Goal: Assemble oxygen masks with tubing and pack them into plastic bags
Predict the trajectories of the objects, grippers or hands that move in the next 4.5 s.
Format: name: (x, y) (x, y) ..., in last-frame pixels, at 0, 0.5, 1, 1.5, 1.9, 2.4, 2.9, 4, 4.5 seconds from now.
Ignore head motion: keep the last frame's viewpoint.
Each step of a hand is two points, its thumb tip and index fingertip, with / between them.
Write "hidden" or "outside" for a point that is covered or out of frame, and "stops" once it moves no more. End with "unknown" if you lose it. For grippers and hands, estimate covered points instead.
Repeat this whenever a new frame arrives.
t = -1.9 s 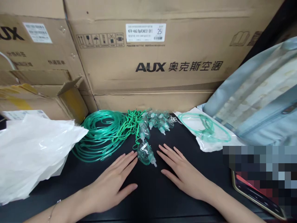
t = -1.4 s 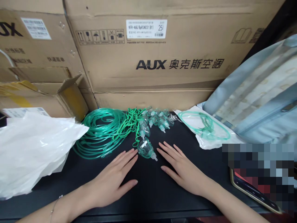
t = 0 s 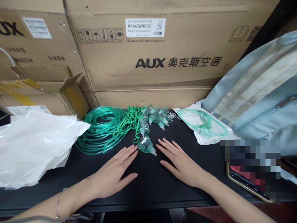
green elastic strap: hidden hidden (130, 103) (132, 105) (120, 92) (100, 71) (80, 92) (142, 173) (153, 168)
left hand: (135, 174)/(141, 153) (138, 123)/(136, 121) (131, 97)/(130, 100) (133, 101)/(133, 103) (108, 68)/(108, 71) (49, 38)/(45, 39) (40, 11)/(41, 14) (156, 157)/(155, 157) (149, 157)/(151, 134)
right hand: (161, 161)/(155, 146) (152, 136)/(150, 133) (148, 134)/(145, 132) (128, 107)/(125, 105) (133, 113)/(127, 111) (133, 110)/(132, 110) (139, 113)/(131, 107) (168, 114)/(163, 115) (156, 126)/(154, 130)

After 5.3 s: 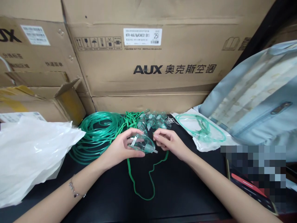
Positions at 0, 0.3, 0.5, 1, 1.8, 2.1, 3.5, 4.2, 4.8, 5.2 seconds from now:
green elastic strap: (152, 185) (153, 183) (153, 183) (153, 183) (153, 183) (153, 184) (137, 187) (136, 185) (133, 184) (139, 184)
left hand: (145, 154)/(143, 135) (145, 154)/(142, 134) (144, 154)/(143, 134) (141, 151)/(147, 137) (143, 156)/(149, 144) (144, 157)/(146, 143) (145, 154)/(148, 134) (144, 150)/(144, 131) stops
right hand: (154, 136)/(156, 141) (152, 140)/(155, 146) (152, 141)/(156, 147) (152, 143)/(155, 148) (151, 147)/(154, 153) (149, 145)/(151, 149) (153, 143)/(151, 141) (155, 138)/(149, 140) (156, 133)/(152, 130) (157, 135)/(148, 133)

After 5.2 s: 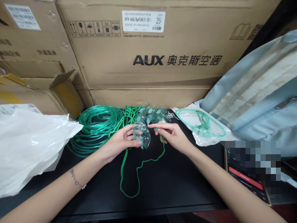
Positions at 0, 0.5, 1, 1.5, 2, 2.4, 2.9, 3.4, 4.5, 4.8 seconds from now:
clear green oxygen mask: (142, 135) (142, 135) (142, 135) (143, 137) (143, 138) (146, 147) (144, 147) (143, 152) (141, 145) (138, 137)
green elastic strap: (138, 177) (136, 178) (136, 179) (135, 179) (135, 179) (135, 171) (129, 169) (130, 170) (129, 167) (132, 169)
left hand: (143, 143)/(143, 127) (142, 143)/(142, 126) (143, 145)/(143, 127) (145, 148)/(144, 128) (144, 148)/(145, 128) (145, 158)/(150, 137) (144, 158)/(149, 138) (141, 158)/(149, 142) (141, 155)/(148, 137) (140, 148)/(145, 130)
right hand: (156, 129)/(147, 127) (152, 131)/(153, 131) (151, 132)/(151, 133) (150, 133)/(148, 128) (153, 138)/(150, 135) (157, 146)/(157, 145) (156, 143)/(156, 146) (151, 143)/(154, 147) (153, 131)/(154, 136) (153, 132)/(155, 135)

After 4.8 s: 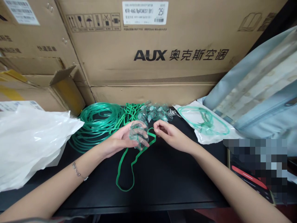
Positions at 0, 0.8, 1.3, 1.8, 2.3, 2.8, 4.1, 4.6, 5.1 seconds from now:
clear green oxygen mask: (139, 134) (140, 132) (149, 133) (158, 133) (152, 130) (151, 132) (148, 132) stops
green elastic strap: (132, 166) (137, 165) (147, 174) (146, 187) (153, 185) (155, 178) (160, 181) stops
left hand: (140, 145)/(146, 128) (141, 138)/(144, 123) (137, 129)/(136, 123) (129, 143)/(134, 147) (139, 134)/(140, 132) (141, 135)/(136, 141) (141, 137)/(136, 143) (142, 137)/(138, 142) (141, 130)/(140, 139)
right hand: (154, 129)/(156, 133) (152, 132)/(150, 129) (150, 129)/(145, 119) (155, 124)/(148, 119) (156, 120)/(149, 117) (153, 124)/(149, 124) (147, 133)/(146, 127) (148, 135)/(145, 129) (151, 130)/(144, 129)

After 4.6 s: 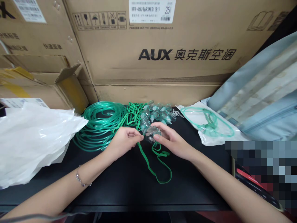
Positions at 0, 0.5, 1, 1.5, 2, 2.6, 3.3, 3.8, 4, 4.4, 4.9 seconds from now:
clear green oxygen mask: (153, 134) (154, 134) (154, 139) (156, 135) (158, 133) (158, 135) (159, 131) (158, 133) (158, 130) (159, 128) (157, 127)
green elastic strap: (165, 181) (164, 179) (168, 174) (164, 164) (164, 156) (163, 156) (164, 149) (164, 150) (163, 145) (160, 143) (161, 148)
left hand: (146, 137)/(142, 142) (145, 129)/(143, 139) (149, 145)/(146, 148) (145, 131)/(141, 136) (144, 129)/(142, 132) (147, 135)/(147, 136) (145, 132)/(142, 131) (149, 136)/(145, 135) (144, 129)/(141, 131) (139, 124)/(135, 125) (150, 141)/(148, 138)
right hand: (153, 135)/(149, 129) (156, 130)/(148, 129) (156, 136)/(146, 136) (158, 132)/(150, 132) (161, 127)/(152, 127) (161, 129)/(151, 130) (163, 121)/(154, 123) (160, 125)/(151, 126) (163, 121)/(155, 123) (164, 120)/(157, 122) (161, 122)/(153, 122)

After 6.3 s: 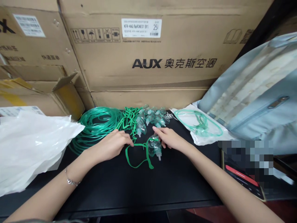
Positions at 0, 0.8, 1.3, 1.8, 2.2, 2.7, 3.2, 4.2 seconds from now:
left hand: (124, 141)/(133, 147) (123, 173)/(130, 151) (123, 174)/(129, 151) unknown
right hand: (153, 126)/(154, 137) (166, 165)/(161, 147) unknown

